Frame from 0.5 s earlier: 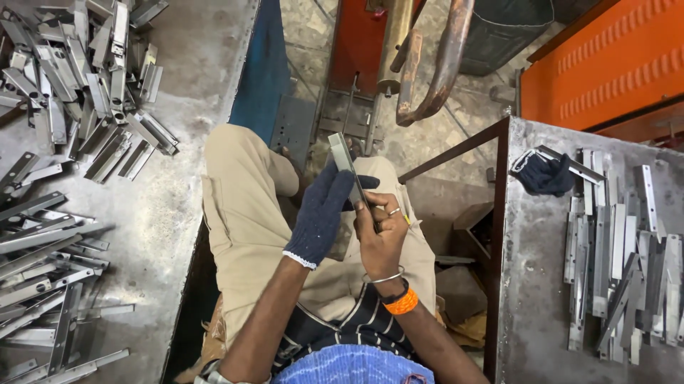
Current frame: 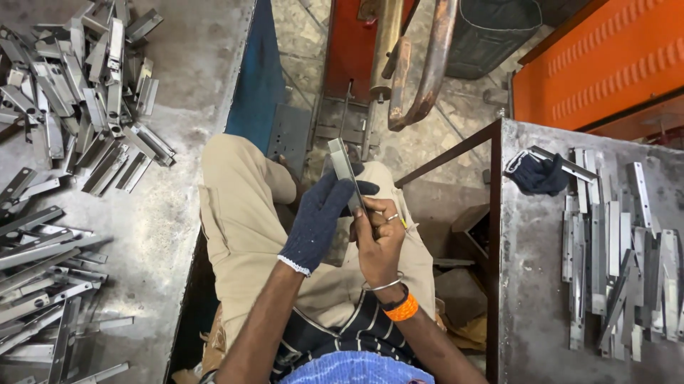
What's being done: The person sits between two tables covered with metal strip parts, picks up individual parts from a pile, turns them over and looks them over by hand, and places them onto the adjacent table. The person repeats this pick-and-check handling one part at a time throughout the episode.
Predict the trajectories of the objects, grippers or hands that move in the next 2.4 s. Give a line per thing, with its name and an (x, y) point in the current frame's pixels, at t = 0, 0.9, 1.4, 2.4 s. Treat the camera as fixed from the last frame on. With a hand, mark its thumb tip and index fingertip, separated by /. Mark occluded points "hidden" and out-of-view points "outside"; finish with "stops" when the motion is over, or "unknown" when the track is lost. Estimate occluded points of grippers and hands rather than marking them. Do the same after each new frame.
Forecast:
silver metal strip part: (346, 176) (412, 154) (412, 94) (357, 125)
left hand: (347, 185)/(357, 183) (409, 157)/(425, 160) (406, 138)/(399, 117) (337, 163)/(350, 142)
right hand: (358, 212)/(361, 204) (421, 196)/(424, 191) (416, 156)/(427, 127) (363, 178)/(374, 150)

